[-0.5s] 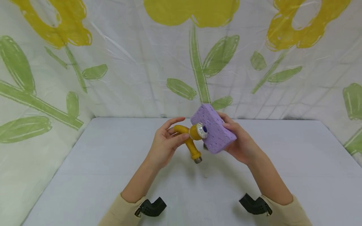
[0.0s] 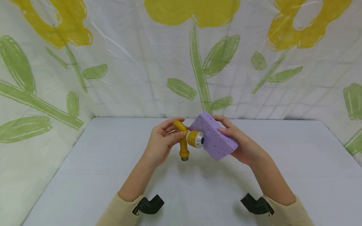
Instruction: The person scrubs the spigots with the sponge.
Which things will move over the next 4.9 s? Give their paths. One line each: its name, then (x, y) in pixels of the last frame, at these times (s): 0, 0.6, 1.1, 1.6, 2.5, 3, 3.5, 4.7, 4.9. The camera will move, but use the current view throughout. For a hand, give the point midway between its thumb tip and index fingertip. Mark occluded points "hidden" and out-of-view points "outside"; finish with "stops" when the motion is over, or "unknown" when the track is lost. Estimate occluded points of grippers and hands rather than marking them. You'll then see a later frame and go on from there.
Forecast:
purple sponge: (215, 136) (216, 143) (213, 143) (213, 141) (212, 133) (211, 134) (212, 132) (211, 135) (208, 136)
left hand: (182, 127) (182, 130) (182, 131) (182, 131) (176, 130) (176, 130) (176, 129) stops
right hand: (211, 124) (208, 132) (205, 137) (204, 139) (202, 139) (202, 141) (203, 139) (209, 128) (206, 132)

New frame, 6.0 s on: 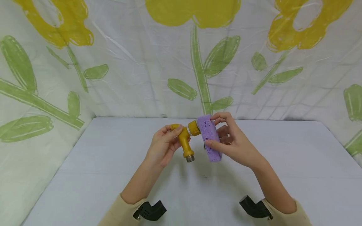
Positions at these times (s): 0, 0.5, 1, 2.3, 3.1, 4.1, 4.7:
purple sponge: (210, 137) (212, 130) (213, 130) (226, 129) (246, 131) (255, 136) (254, 141)
left hand: (178, 128) (181, 129) (181, 128) (175, 124) (174, 128) (180, 131) (181, 135)
right hand: (207, 131) (208, 123) (209, 122) (223, 121) (244, 124) (253, 131) (252, 136)

